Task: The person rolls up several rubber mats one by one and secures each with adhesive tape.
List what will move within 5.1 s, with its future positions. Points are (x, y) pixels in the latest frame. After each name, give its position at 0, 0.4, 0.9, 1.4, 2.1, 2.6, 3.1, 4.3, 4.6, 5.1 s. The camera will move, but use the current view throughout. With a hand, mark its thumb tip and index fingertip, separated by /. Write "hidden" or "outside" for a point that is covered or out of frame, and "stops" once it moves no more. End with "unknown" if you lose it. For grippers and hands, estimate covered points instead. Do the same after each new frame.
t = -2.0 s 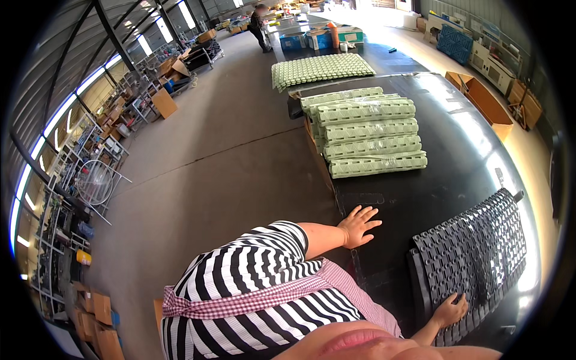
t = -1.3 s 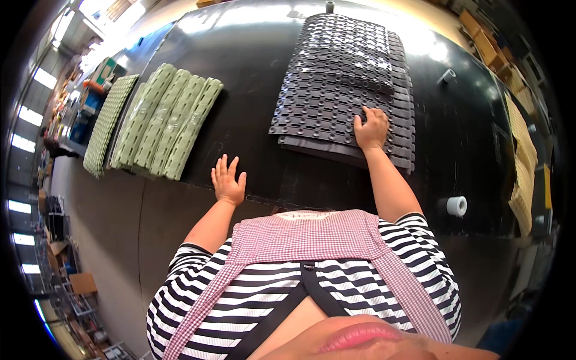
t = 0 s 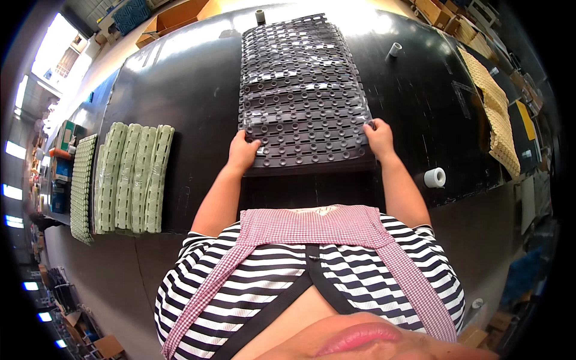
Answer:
dark gray rubber mat: (301, 92) (303, 92) (301, 93) (300, 128) (297, 127) (299, 139) (301, 150) (299, 139) (299, 132) (296, 91)
left hand: (258, 141)/(251, 133) (252, 130)/(252, 135) (253, 129)/(253, 127) (252, 190)/(232, 172) (240, 194)/(238, 186) (288, 185)/(289, 171) (278, 206)/(283, 193) (274, 169)/(267, 166) (285, 189)/(283, 170) (291, 107)/(274, 92)
right hand: (364, 125)/(367, 125) (357, 123)/(378, 122) (354, 125)/(366, 127) (362, 182)/(376, 168) (383, 167)/(373, 159) (340, 178)/(336, 166) (343, 196)/(340, 188) (344, 159)/(343, 154) (343, 184)/(340, 162) (330, 105)/(334, 94)

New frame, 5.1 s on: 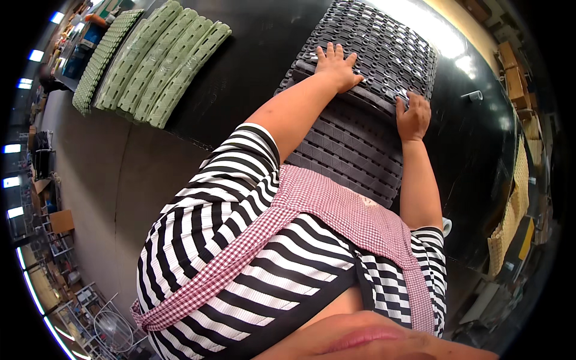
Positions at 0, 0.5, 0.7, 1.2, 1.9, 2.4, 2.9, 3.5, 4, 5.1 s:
dark gray rubber mat: (371, 65) (374, 71) (377, 67) (344, 118) (344, 121) (357, 100) (364, 77) (345, 141) (361, 138) (347, 125)
roll of clear tape: (446, 225) (446, 225) (446, 225) (446, 225) (446, 225) (446, 225) (446, 225) (446, 225) (446, 225) (366, 127)
left hand: (361, 77)/(353, 53) (352, 95)/(353, 78) (348, 92)/(353, 69) (315, 155)/(316, 127) (273, 130)/(270, 112) (359, 131)/(360, 107) (362, 100)/(371, 78) (331, 161)/(349, 132) (343, 149)/(364, 129) (349, 136)/(359, 102)
right hand: (398, 99)/(407, 92) (379, 122)/(394, 103) (388, 107)/(396, 97) (368, 184)/(381, 166) (379, 187)/(387, 175) (395, 137)/(405, 123) (372, 111)/(383, 83) (352, 170)/(366, 153) (369, 150)/(386, 126) (366, 123)/(361, 121)

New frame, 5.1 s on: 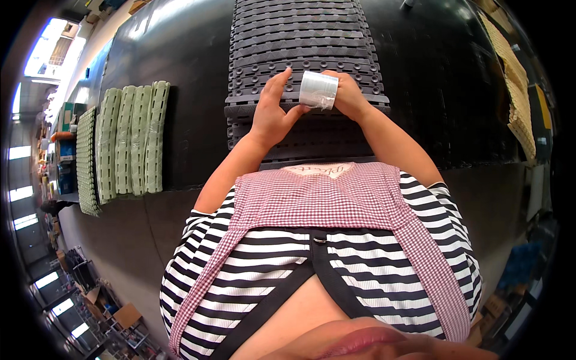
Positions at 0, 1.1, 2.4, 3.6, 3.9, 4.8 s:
dark gray rubber mat: (297, 99) (287, 93) (292, 27) (301, 21) (303, 18) (172, 120)
roll of clear tape: (318, 90) (309, 90) (304, 25) (303, 30) (308, 40) (439, 123)
left hand: (305, 107)/(293, 73) (282, 84)/(282, 72) (288, 39)/(289, 15) (294, 24)/(298, 7) (296, 21)/(298, 8) (174, 138)/(167, 134)
right hand: (315, 86)/(312, 87) (306, 82)/(304, 60) (303, 26)/(297, 19) (303, 27)/(298, 22) (306, 54)/(299, 52) (446, 121)/(451, 122)

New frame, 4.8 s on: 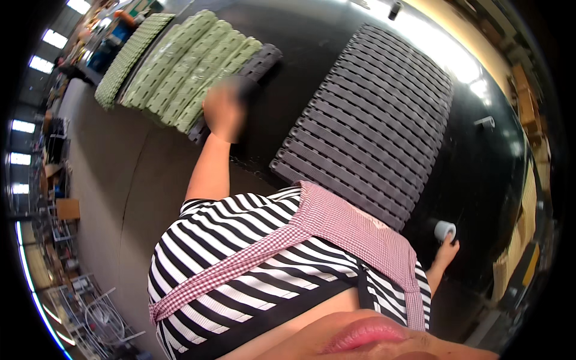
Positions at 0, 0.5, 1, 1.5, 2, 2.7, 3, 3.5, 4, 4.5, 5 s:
dark gray rubber mat: (245, 81) (237, 94) stops
dark gray rubber mat: (376, 115) (376, 115) (381, 131) (460, 50) (413, 106) (377, 135) (378, 120) (379, 111) (377, 120) (376, 123) (378, 118)
left hand: (236, 97)/(233, 89) (312, 143)/(314, 141) (325, 135)/(329, 132) outside outside (312, 185)/(321, 177) (330, 171)/(329, 169) (334, 169)/(335, 161) (319, 165)/(328, 160) (331, 152)/(331, 142) (335, 143)/(333, 137)
right hand: (450, 233)/(453, 236) (388, 211)/(411, 203) (403, 198)/(399, 194) unknown

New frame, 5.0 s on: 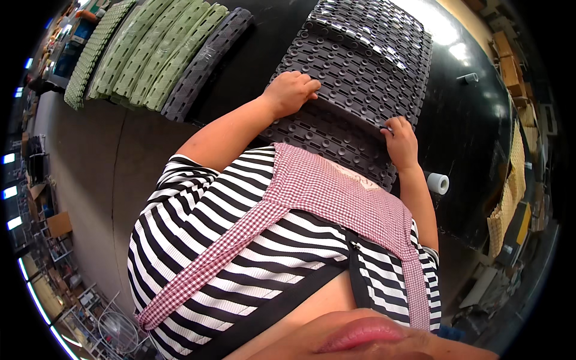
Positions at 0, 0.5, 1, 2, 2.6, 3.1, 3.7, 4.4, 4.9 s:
dark gray rubber mat: (358, 70) (360, 66) (375, 46) (365, 94) (373, 66) (366, 72) (358, 88) (366, 67) (351, 108)
left hand: (314, 97)/(312, 92) (327, 114)/(327, 82) (359, 56)/(353, 45) (322, 125)/(337, 103) (321, 61)/(323, 53) (301, 58)/(292, 45) (298, 65)/(296, 51) (352, 79)/(366, 57) (329, 125)/(348, 100)
right hand: (384, 130)/(386, 124) (364, 143)/(383, 120) (382, 94)/(391, 80) (372, 137)/(380, 134) (367, 91)/(375, 78) (400, 128)/(416, 118) (397, 131)/(415, 125) (370, 94)/(380, 63) (369, 131)/(366, 108)

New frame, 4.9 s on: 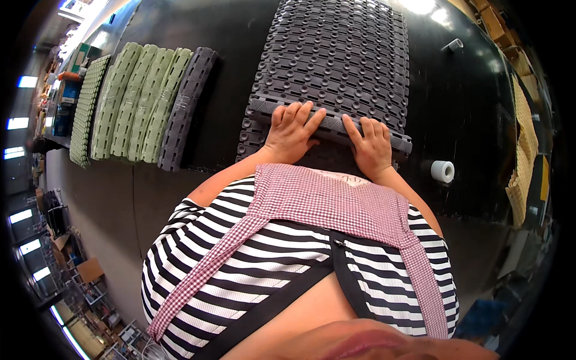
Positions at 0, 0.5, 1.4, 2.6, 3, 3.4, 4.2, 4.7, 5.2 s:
dark gray rubber mat: (331, 119) (332, 114) (340, 110) (325, 120) (333, 92) (342, 56) (333, 83) (329, 58) (337, 26)
roll of clear tape: (442, 171) (442, 171) (436, 152) (328, 150) (346, 68) (337, 79) (343, 113) (342, 72) (341, 41)
left hand: (314, 140)/(325, 112) (328, 127)/(327, 100) (332, 121)/(345, 99) (318, 102)/(319, 87) (315, 113)/(323, 80) (323, 56)/(329, 39) (322, 92)/(329, 64) (317, 38)/(315, 31) (329, 33)/(332, 12)
right hand: (355, 137)/(345, 116) (348, 138)/(346, 101) (437, 147)/(433, 140) (331, 133)/(344, 94) (342, 64)/(338, 59) (337, 71)/(336, 56) (340, 102)/(339, 81) (341, 68)/(338, 56) (340, 33)/(337, 25)

